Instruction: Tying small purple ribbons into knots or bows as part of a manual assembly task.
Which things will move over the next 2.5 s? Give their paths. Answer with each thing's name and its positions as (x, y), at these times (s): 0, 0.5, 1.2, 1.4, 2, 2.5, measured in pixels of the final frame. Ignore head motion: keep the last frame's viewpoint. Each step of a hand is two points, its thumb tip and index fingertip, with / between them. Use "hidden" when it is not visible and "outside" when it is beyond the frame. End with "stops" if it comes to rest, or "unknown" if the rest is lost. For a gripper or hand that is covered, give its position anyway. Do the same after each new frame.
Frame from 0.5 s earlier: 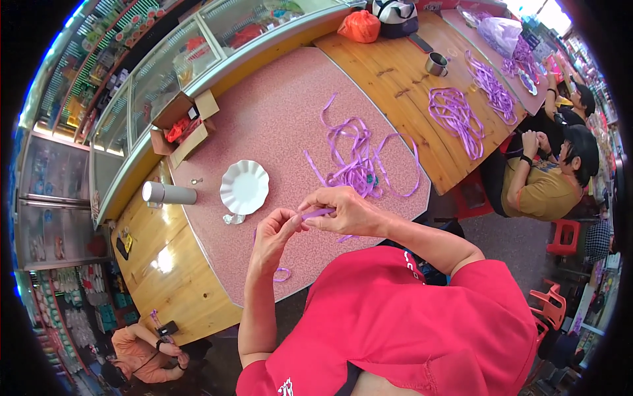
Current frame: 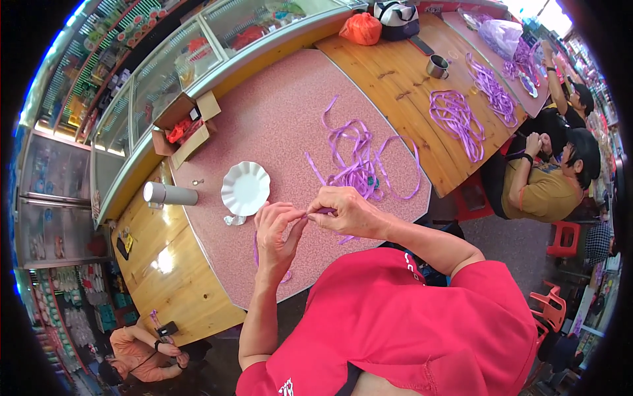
purple ribbon: (306, 215) (301, 214) (300, 201) (306, 199) (303, 202) (304, 215)
left hand: (303, 220)/(299, 212) (296, 220)/(296, 219) (296, 212)/(293, 207) (307, 211)/(306, 207) (305, 212)/(304, 209) (296, 209)/(301, 208)
right hand: (314, 220)/(313, 213) (319, 214)/(316, 206) (312, 204)/(313, 203) (312, 198)/(318, 206) (308, 198)/(306, 204) (316, 217)/(311, 211)

